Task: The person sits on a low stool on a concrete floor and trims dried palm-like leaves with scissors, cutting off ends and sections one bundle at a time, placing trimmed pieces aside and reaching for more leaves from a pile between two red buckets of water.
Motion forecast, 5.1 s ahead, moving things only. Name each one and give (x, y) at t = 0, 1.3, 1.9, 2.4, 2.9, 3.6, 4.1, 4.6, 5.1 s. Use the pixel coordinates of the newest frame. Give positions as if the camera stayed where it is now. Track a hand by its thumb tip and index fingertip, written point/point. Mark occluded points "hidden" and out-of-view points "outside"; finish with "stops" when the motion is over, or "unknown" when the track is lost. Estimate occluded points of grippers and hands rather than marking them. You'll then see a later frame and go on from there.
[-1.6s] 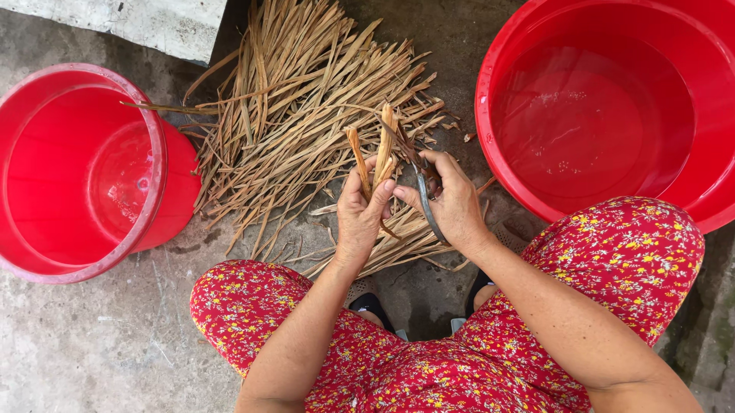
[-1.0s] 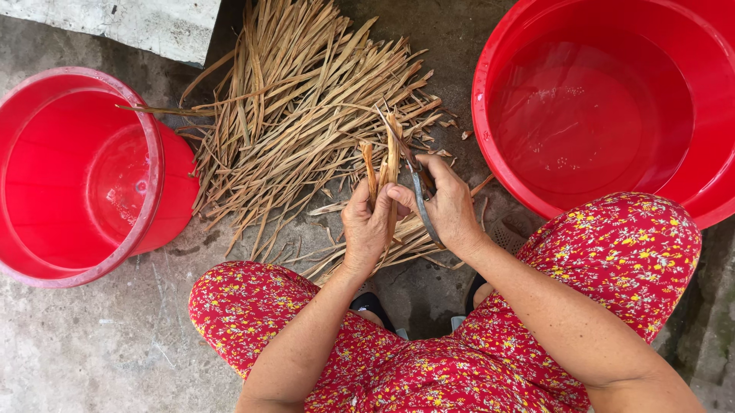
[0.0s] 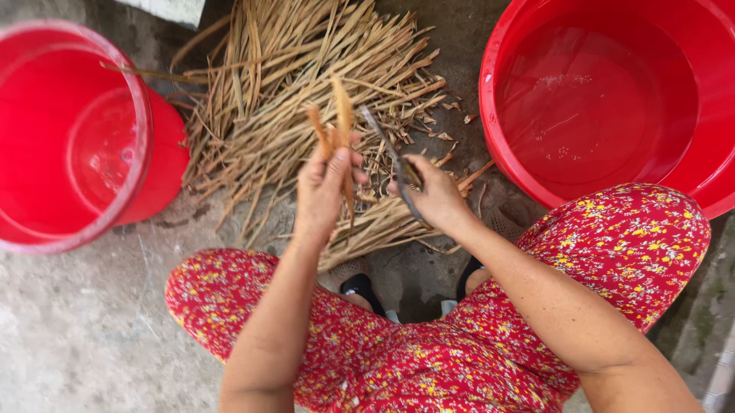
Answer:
metal scissors: (394, 161) (379, 217) (376, 196) (421, 176) (414, 155) (374, 184) (392, 187) (398, 175) (405, 170)
small bundle of dried leaves: (338, 143) (143, 228) (153, 205) (372, 233) (382, 204) (349, 172) (306, 159) (301, 188) (289, 201)
left hand: (344, 149)/(354, 134) outside (10, 296)/(13, 259) (298, 247)/(327, 238) (209, 200)/(115, 219) (364, 179)/(356, 180) (315, 167)/(323, 166) (317, 182)/(326, 181) (310, 185)/(319, 180)
right hand: (390, 187)/(402, 162) (383, 234)/(385, 214) (383, 194)/(365, 203) (400, 176)/(403, 165) (386, 182)/(401, 152) (356, 224)/(368, 186) (377, 201)/(384, 172) (384, 195)/(390, 171) (393, 186)/(392, 177)

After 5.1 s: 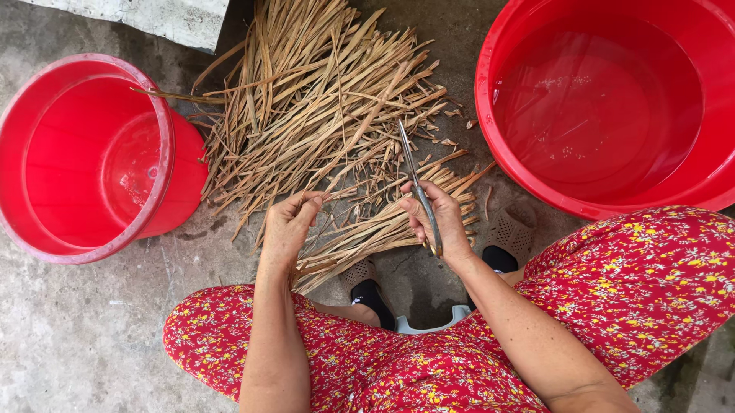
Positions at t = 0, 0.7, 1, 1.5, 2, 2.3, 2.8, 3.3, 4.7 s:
metal scissors: (416, 184) (433, 181) (434, 188) (449, 198) (468, 202) (481, 198) (466, 188) (450, 180) (465, 158)
small bundle of dried leaves: (299, 218) (261, 180) (177, 87) hidden hidden hidden hidden hidden hidden
small bundle of dried leaves: hidden hidden hidden hidden hidden (387, 208) (370, 201) (359, 187) (416, 180)
left hand: (319, 201)/(329, 196) (263, 169)/(269, 155) (39, 50)/(23, 9) (333, 172)/(331, 172) (299, 165)/(299, 156) (396, 216)/(383, 204) (365, 203)/(357, 205) (372, 192)/(358, 194) (408, 215)/(402, 214)
right hand: (404, 201)/(403, 191) (419, 187)/(417, 186) (420, 193)/(417, 192) (436, 204)/(433, 203) (453, 208)/(452, 206) (465, 204)/(465, 200) (450, 193)/(451, 190) (434, 183)/(434, 181) (430, 167)/(449, 141)

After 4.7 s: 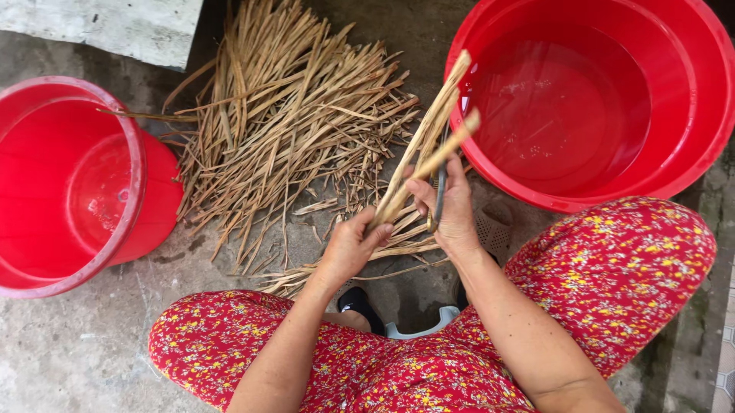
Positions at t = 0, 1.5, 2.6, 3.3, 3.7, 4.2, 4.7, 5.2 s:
metal scissors: (442, 170) (431, 171) (410, 181) (462, 159) (438, 173) (402, 192) stops
small bundle of dried leaves: (396, 193) (369, 190) (367, 195) (391, 214) (373, 203) (365, 201) stops
left hand: (390, 227)/(384, 226) (372, 194)/(381, 191) (374, 197)/(378, 194) (392, 211)/(407, 219) (382, 206)/(390, 202) (378, 203)/(380, 195) (380, 204)/(382, 198) (376, 207)/(380, 202)
right hand: (409, 180)/(426, 154) (407, 195)/(424, 156) (392, 206)/(404, 178) (424, 181)/(444, 157) (410, 193)/(423, 161) (382, 215)/(392, 182) (384, 213)/(388, 195) (382, 209)/(386, 197)

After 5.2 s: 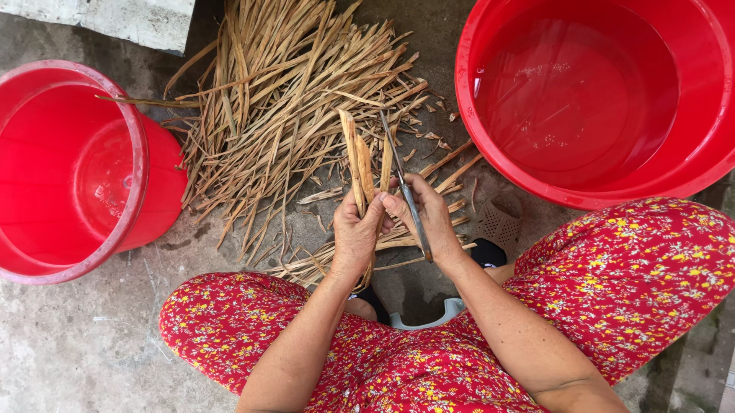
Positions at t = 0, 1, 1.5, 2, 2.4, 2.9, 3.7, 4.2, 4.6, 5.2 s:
metal scissors: (404, 186) (448, 159) (447, 157) (452, 152) (461, 151) (401, 184) (412, 172) (433, 159) (428, 173) (371, 277)
small bundle of dried leaves: (370, 193) (403, 200) (387, 209) (390, 211) (393, 212) (361, 199) (356, 196) (427, 171) (407, 207) (292, 219)
left hand: (381, 197)/(385, 192) (413, 225)/(390, 173) (404, 211)/(402, 202) (407, 212)/(403, 201) (403, 212)/(408, 207) (371, 192)/(379, 189) (362, 184)/(371, 177) (392, 198)/(384, 176) (340, 173)/(364, 168) (263, 163)/(273, 148)
right hand: (386, 199)/(391, 186) (409, 186)/(425, 164) (408, 189)/(421, 162) (410, 184)/(430, 155) (421, 181)/(441, 153) (377, 214)/(401, 168) (382, 203)/(397, 171) (400, 188)/(410, 166) (395, 212)/(406, 180) (387, 313)/(363, 280)

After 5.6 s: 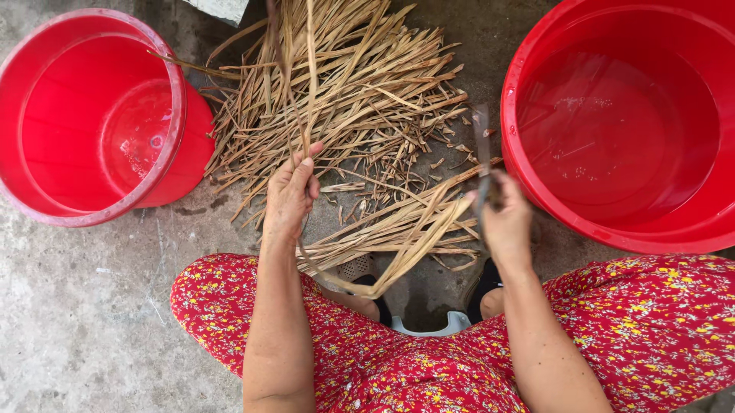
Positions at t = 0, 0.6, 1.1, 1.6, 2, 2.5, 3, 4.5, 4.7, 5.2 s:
metal scissors: (483, 172) (424, 208) (427, 207) (426, 207) (426, 208) (428, 208) (430, 204) (503, 184) (504, 188) (490, 192)
small bundle of dried leaves: (301, 224) (339, 200) (335, 189) (342, 192) (340, 195) (337, 197) (355, 215) (244, 76) (247, 99) hidden
left hand: (310, 159)/(321, 148) (365, 180)/(377, 171) (356, 176)/(363, 163) (370, 185)/(373, 173) (368, 185)/(373, 173) (367, 187)/(370, 175) (385, 201)/(388, 194) (76, 7)/outside (177, 84)/(168, 78) (463, 331)/(498, 336)
right hand: (471, 196)/(486, 167) (413, 236)/(425, 197) (414, 234)/(430, 198) (412, 235)/(428, 200) (413, 235)/(423, 205) (411, 233)/(421, 208) (416, 231)/(422, 204) (497, 189)/(484, 180) (498, 192)/(485, 182) (476, 197)/(470, 188)

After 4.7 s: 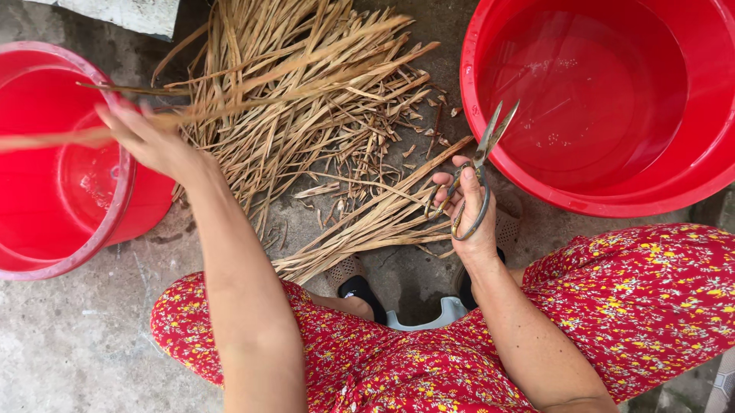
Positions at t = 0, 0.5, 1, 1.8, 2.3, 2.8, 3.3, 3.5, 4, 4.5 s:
metal scissors: (477, 166) (463, 173) (477, 167) (491, 177) (487, 171) (455, 164) (450, 163) (457, 160) (463, 73) (436, 60)
small bundle of dried leaves: hidden hidden hidden (390, 206) (377, 195) (350, 177) (349, 168) (355, 167) (398, 154) (380, 112)
left hand: (112, 109)/(104, 103) (441, 333)/(477, 334) unknown
right hand: (471, 171)/(457, 162) (449, 180)/(442, 170) (451, 186)/(450, 173) (470, 189)/(472, 176) (466, 180)/(468, 167) (435, 175)/(438, 163) (430, 174)/(433, 162) (432, 174)/(435, 158) (432, 115)/(431, 88) (395, 110)/(406, 69)

